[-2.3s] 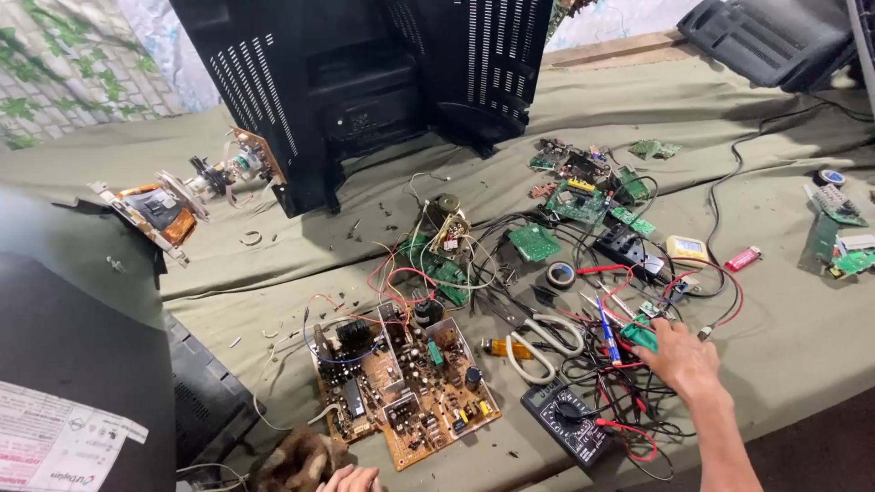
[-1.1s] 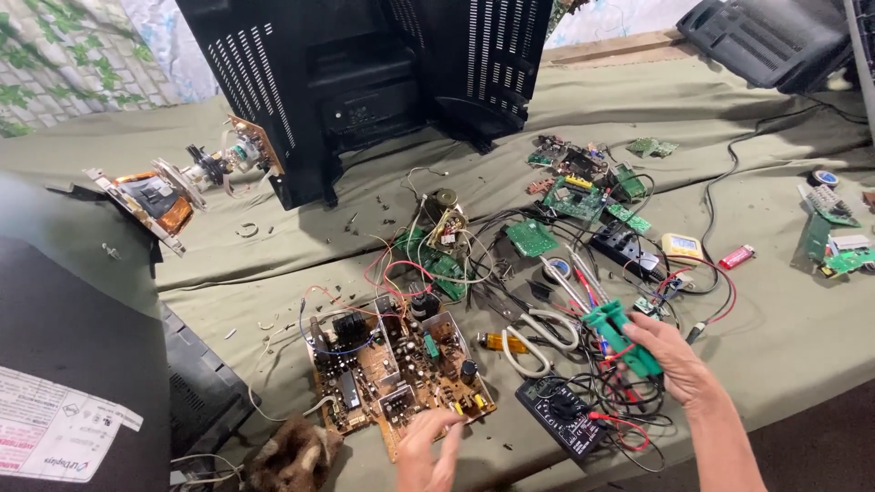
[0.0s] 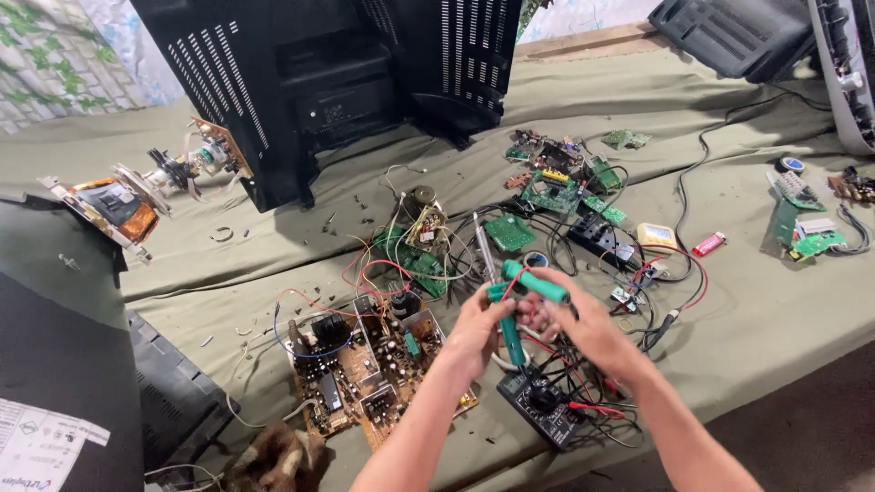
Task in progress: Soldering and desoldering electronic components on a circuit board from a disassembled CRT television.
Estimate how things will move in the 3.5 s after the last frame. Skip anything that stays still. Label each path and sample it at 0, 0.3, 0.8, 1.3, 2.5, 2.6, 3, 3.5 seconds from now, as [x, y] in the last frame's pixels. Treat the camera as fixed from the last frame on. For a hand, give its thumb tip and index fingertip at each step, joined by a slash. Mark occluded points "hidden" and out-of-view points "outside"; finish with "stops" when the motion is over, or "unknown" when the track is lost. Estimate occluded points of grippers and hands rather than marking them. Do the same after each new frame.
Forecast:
green-handled soldering iron: [498, 292] [483, 281] [450, 272] [435, 225] [400, 251] [394, 262] [379, 286] [426, 293]
green-handled soldering iron: [515, 273] [553, 253] [631, 159] [676, 98] [743, 56] [749, 52] [606, 139] [469, 270]
left hand: [511, 303]/[510, 291] [490, 298]/[481, 265] [456, 298]/[438, 260] [440, 250]/[433, 235] [404, 269]/[399, 250] [396, 276]/[397, 268] [382, 302]/[386, 291] [421, 305]/[430, 298]
right hand: [543, 303]/[535, 264] [610, 235]/[586, 233] [737, 154]/[704, 149] [780, 105]/[745, 106] unknown

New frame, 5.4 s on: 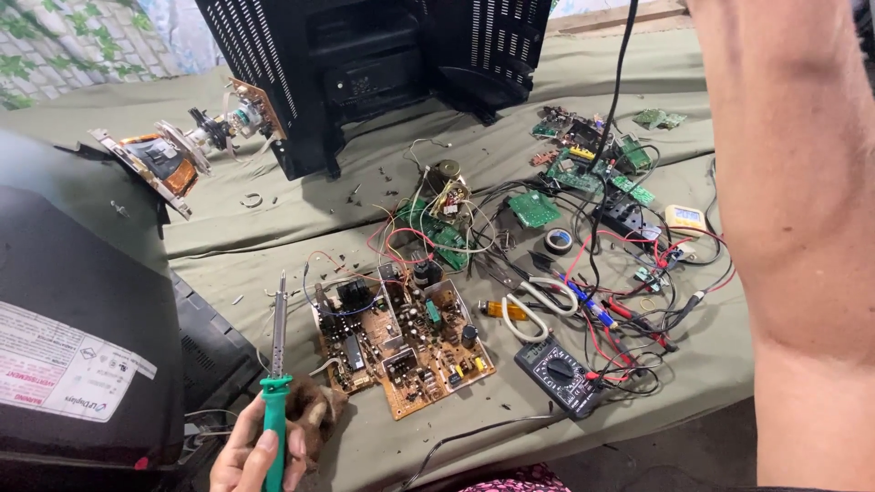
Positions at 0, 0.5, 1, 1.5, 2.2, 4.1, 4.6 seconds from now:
green-handled soldering iron: [276, 387] [267, 389] [267, 403] [338, 404] [246, 413] hidden hidden
green-handled soldering iron: hidden hidden hidden [364, 392] [249, 450] hidden hidden
left hand: [272, 437]/[279, 393] [269, 435]/[264, 393] [270, 449]/[260, 406] [356, 431]/[365, 409] [275, 453]/[294, 435] unknown

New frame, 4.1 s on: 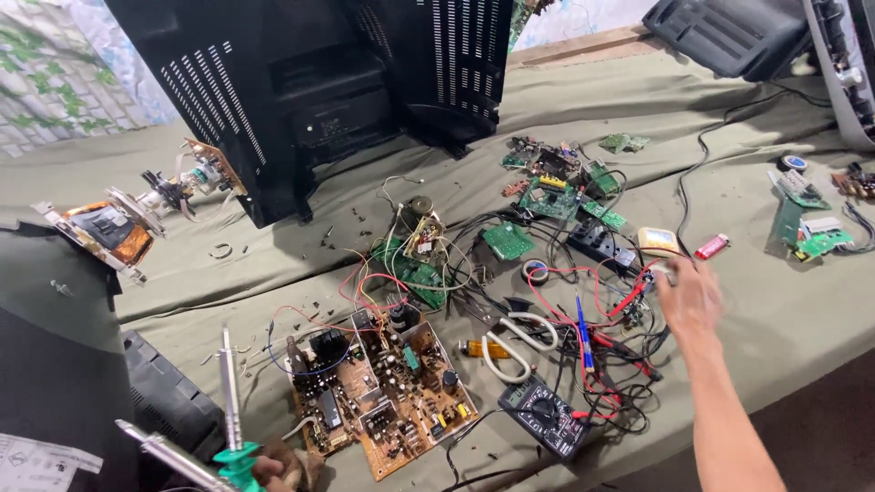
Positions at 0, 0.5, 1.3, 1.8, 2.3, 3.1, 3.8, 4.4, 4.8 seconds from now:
green-handled soldering iron: hidden hidden [325, 414] [312, 451] [315, 467] [310, 440] [352, 465] [387, 423] [402, 405]
green-handled soldering iron: hidden hidden [347, 426] [380, 388] [445, 353] [386, 362] [483, 333] [469, 327] [492, 329]
right hand: [657, 272]/[667, 269] [628, 221]/[630, 230] [400, 447]/[379, 438] [417, 421]/[398, 406] [488, 335]/[474, 334] [425, 359]/[416, 353] [526, 322]/[508, 325] [489, 379]/[487, 357] [499, 384]/[495, 369]

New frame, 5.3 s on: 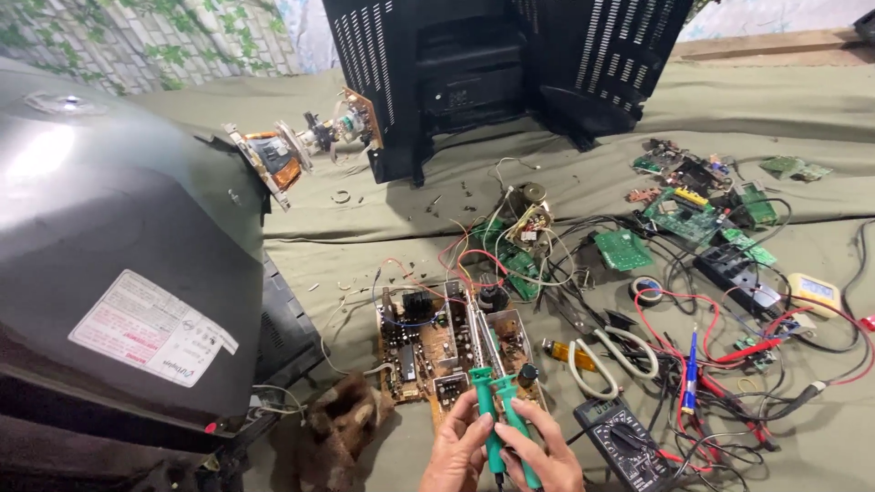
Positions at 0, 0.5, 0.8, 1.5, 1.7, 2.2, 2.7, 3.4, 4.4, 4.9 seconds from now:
green-handled soldering iron: [481, 376] [426, 386] [398, 383] [388, 373] [392, 367] [383, 369] [369, 370] stops
green-handled soldering iron: [505, 385] [566, 344] [565, 346] [480, 346] [478, 342] [472, 339] [461, 337] [442, 335] stops
left hand: [492, 414]/[490, 391] [415, 422]/[415, 394] [385, 433]/[385, 400] [378, 409]/[377, 388] [380, 403]/[379, 381] [370, 406]/[370, 388] [352, 413]/[354, 397] stops
right hand: [507, 452]/[496, 431] [565, 402]/[561, 373] [603, 374]/[604, 362] [512, 372]/[507, 353] [508, 369]/[503, 350] [503, 362]/[498, 345] [491, 350]/[485, 335] [468, 346]/[460, 331] stops

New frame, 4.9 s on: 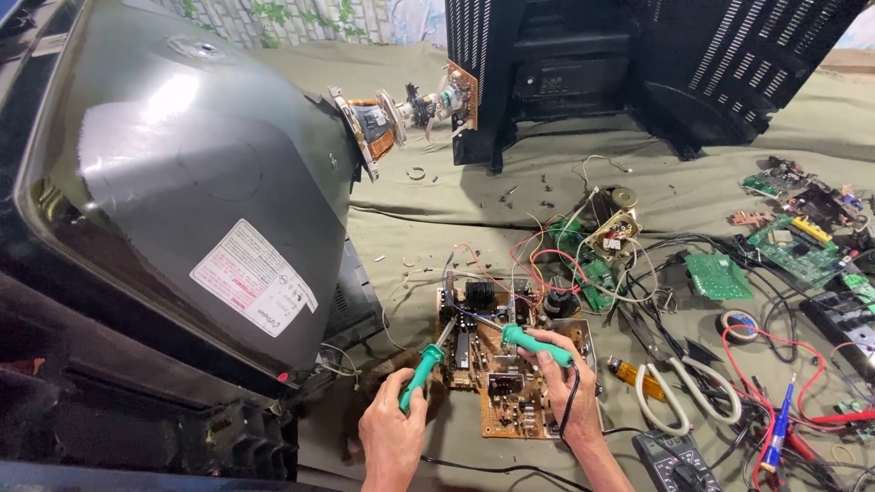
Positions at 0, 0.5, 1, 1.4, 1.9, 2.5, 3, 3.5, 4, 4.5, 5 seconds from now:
green-handled soldering iron: [433, 354] [435, 351] [436, 353] [435, 353] [435, 353] [440, 353] [444, 350] [444, 351] [441, 346] [443, 347] [463, 346]
green-handled soldering iron: [513, 335] [512, 334] [509, 332] [507, 335] [508, 337] [511, 335] [513, 335] [514, 335] [513, 335] [516, 334] [540, 340]
left hand: [415, 393]/[413, 377] [417, 390]/[415, 374] [422, 391]/[416, 373] [421, 392]/[416, 371] [420, 393]/[414, 372] [424, 394]/[420, 372] [428, 389]/[421, 369] [428, 388]/[422, 370] [390, 373]/[422, 362] [441, 367]/[439, 348] [462, 366]/[457, 346]
right hand: [542, 354]/[530, 335] [540, 354]/[529, 335] [536, 353]/[525, 332] [533, 355]/[524, 335] [532, 357]/[524, 338] [535, 356]/[527, 335] [537, 356]/[529, 335] [538, 356]/[530, 336] [538, 355]/[529, 336] [539, 357]/[533, 336] [566, 363]/[564, 343]

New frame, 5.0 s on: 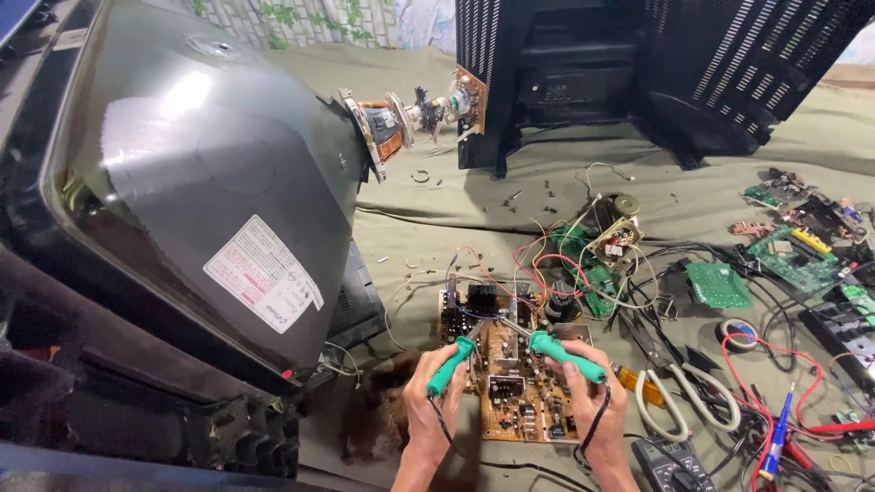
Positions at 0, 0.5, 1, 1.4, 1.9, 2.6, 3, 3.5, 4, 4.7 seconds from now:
green-handled soldering iron: [465, 347] [468, 342] [470, 346] [468, 339] [466, 341] [467, 342] [463, 344] [453, 329] stops
green-handled soldering iron: [541, 343] [531, 338] [529, 340] [521, 332] [519, 331] [515, 332] [522, 334] [511, 321] [503, 314] [504, 316]
left hand: [464, 367]/[459, 347] [467, 361]/[463, 345] [471, 367]/[465, 350] [470, 361]/[464, 344] [467, 362]/[461, 346] [469, 362]/[462, 345] [465, 364]/[457, 348] [455, 347]/[449, 333] stops
right hand: [567, 366]/[565, 347] [554, 367]/[557, 345] [547, 369]/[549, 347] [537, 358]/[539, 338] [535, 359]/[536, 338] [530, 358]/[530, 337] [543, 357]/[544, 338] [531, 345]/[532, 324] [519, 334]/[520, 316] [524, 333]/[525, 317]

